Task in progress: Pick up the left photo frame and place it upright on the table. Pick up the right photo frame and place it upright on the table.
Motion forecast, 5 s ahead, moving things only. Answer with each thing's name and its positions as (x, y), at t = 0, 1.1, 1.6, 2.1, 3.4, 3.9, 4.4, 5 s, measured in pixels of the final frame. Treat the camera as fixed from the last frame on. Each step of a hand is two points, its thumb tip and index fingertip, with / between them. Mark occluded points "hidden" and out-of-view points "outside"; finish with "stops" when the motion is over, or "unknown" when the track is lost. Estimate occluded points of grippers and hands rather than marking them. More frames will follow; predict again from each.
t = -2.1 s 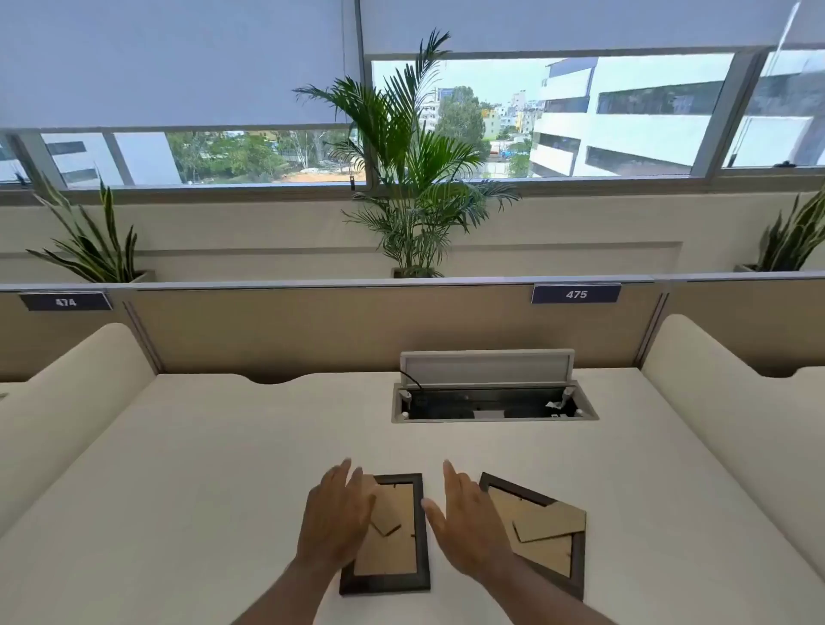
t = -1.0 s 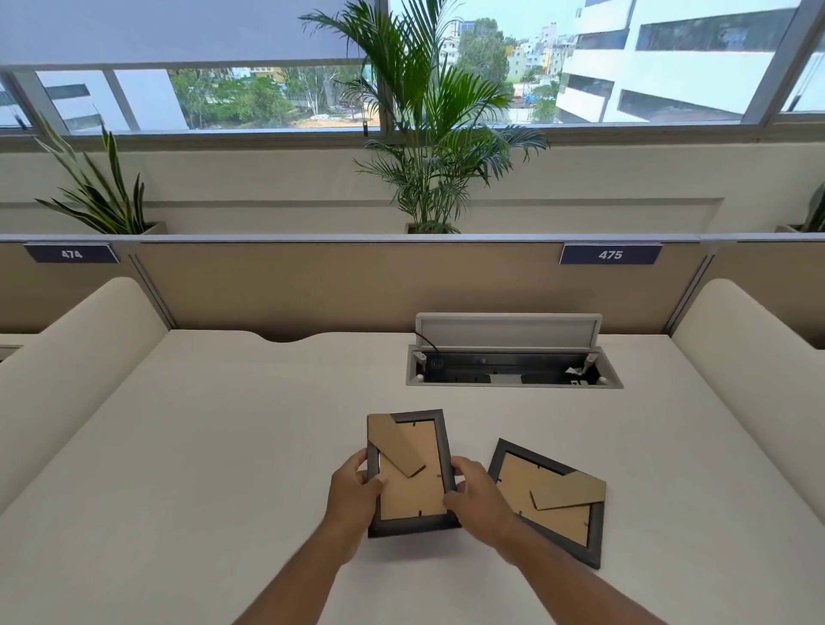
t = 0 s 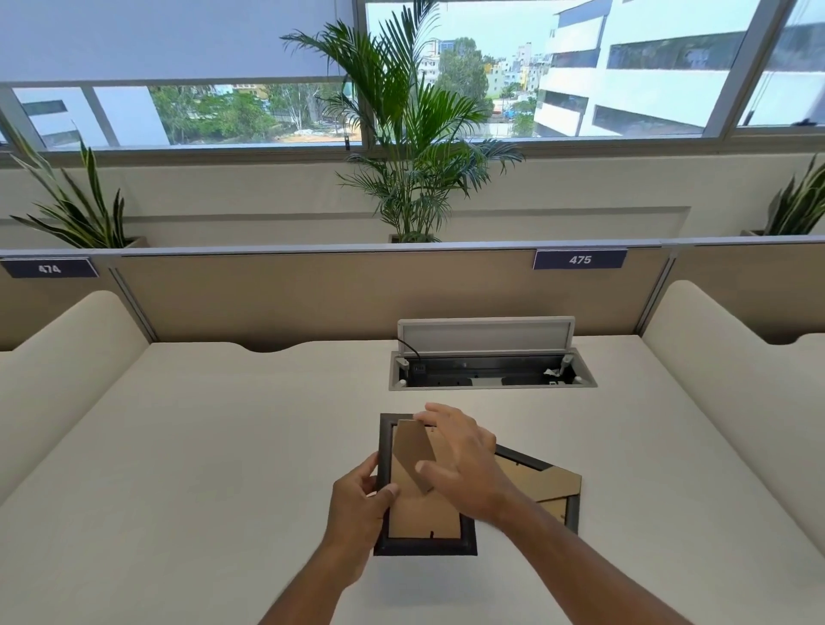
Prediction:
brown photo frame with colorful candy picture: (425, 483) (419, 448) (405, 442) (378, 442) (351, 434) stops
black photo frame with birthday picture: (532, 490) (532, 490) (532, 490) (532, 490) (532, 490) (532, 490) (518, 494) (482, 486)
left hand: (392, 477)/(390, 449) (384, 456)/(390, 442) (351, 457)/(369, 454) (335, 463)/(343, 456) (313, 456)/(310, 441) (331, 488)/(325, 485) (398, 506)/(398, 501) (472, 504)/(467, 485)
right hand: (418, 466)/(415, 416) (457, 446)/(447, 448) (442, 447)/(436, 435) (417, 460)/(405, 430) (391, 468)/(406, 426) (487, 510)/(513, 434) (514, 541)/(530, 450) (461, 511)/(519, 461)

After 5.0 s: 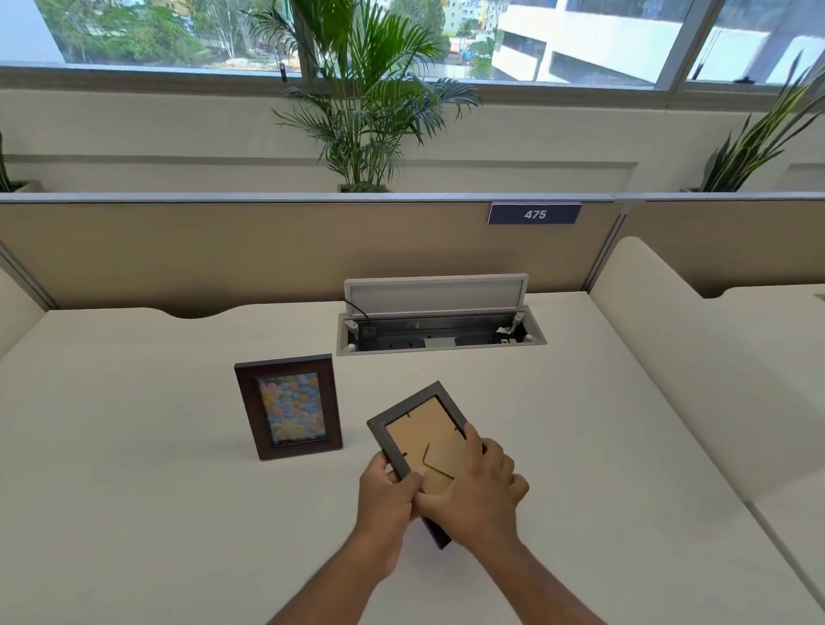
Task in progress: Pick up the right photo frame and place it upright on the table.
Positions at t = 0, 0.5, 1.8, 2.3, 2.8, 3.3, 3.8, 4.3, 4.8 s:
black photo frame with birthday picture: (432, 457) (415, 460) (436, 451) (434, 410) (434, 423) (424, 399) (423, 379) stops
left hand: (422, 472)/(417, 453) (390, 452)/(380, 421) (417, 454)/(428, 441) (450, 454)/(438, 410) (390, 435)/(403, 424) (385, 418)/(395, 402) (384, 399)/(388, 385) (381, 405)/(385, 391) (382, 411)/(379, 396)
right hand: (411, 483)/(470, 426) (433, 500)/(450, 456) (396, 424)/(421, 430) (442, 398)/(435, 388) (472, 384)/(460, 374) (462, 428)/(448, 406) (450, 412)/(450, 384) (440, 416)/(447, 387) (441, 423)/(447, 403)

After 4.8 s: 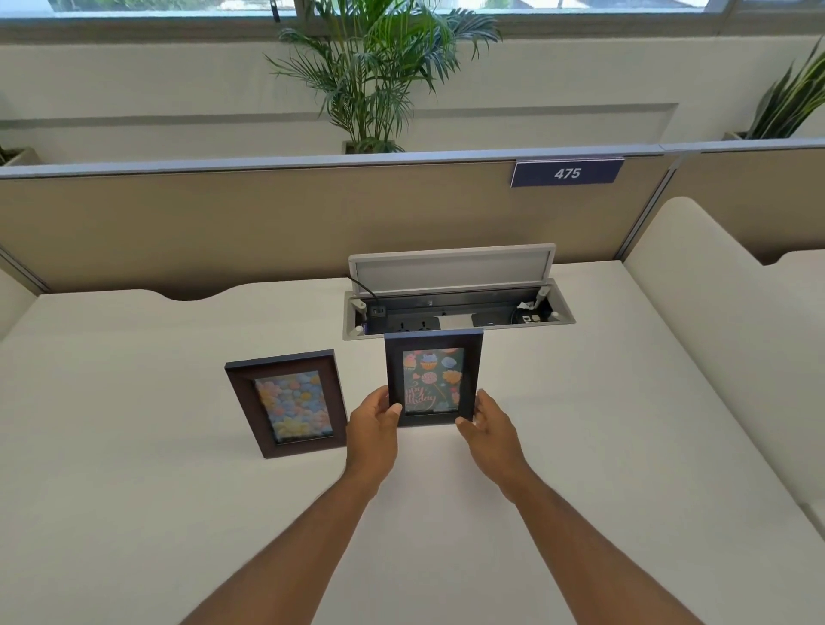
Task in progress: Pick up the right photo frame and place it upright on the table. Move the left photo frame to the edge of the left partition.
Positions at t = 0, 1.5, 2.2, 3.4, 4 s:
brown photo frame with colorful candy picture: (291, 405) (295, 405) (154, 365) (48, 340) (48, 342)
left hand: (393, 405)/(390, 387) (269, 471)/(261, 429) (140, 443)/(128, 400) (47, 415)/(26, 384) (46, 445)/(7, 425)
right hand: (458, 419)/(465, 395) (328, 471)/(353, 418) (201, 418)/(214, 372) (111, 383)/(112, 347) (152, 416)/(178, 370)

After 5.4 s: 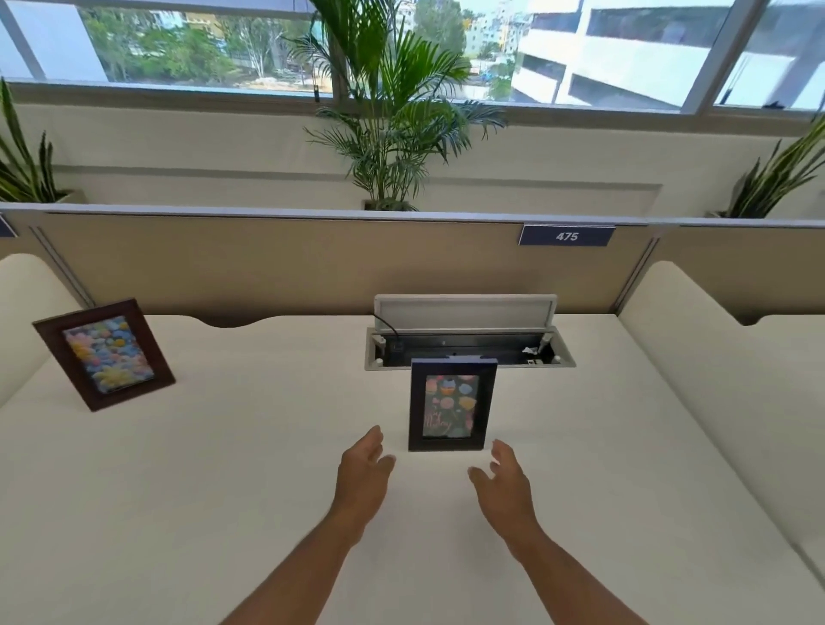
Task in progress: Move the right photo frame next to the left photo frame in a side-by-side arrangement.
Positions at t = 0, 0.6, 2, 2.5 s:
black photo frame with birthday picture: (451, 405) (451, 406) (222, 337) (211, 329)
left hand: (387, 462)/(373, 431) (413, 468)/(407, 430) (194, 404)/(180, 371) (187, 390)/(170, 364)
right hand: (474, 471)/(494, 443) (467, 465)/(484, 429) (244, 377)/(255, 347) (234, 365)/(244, 338)

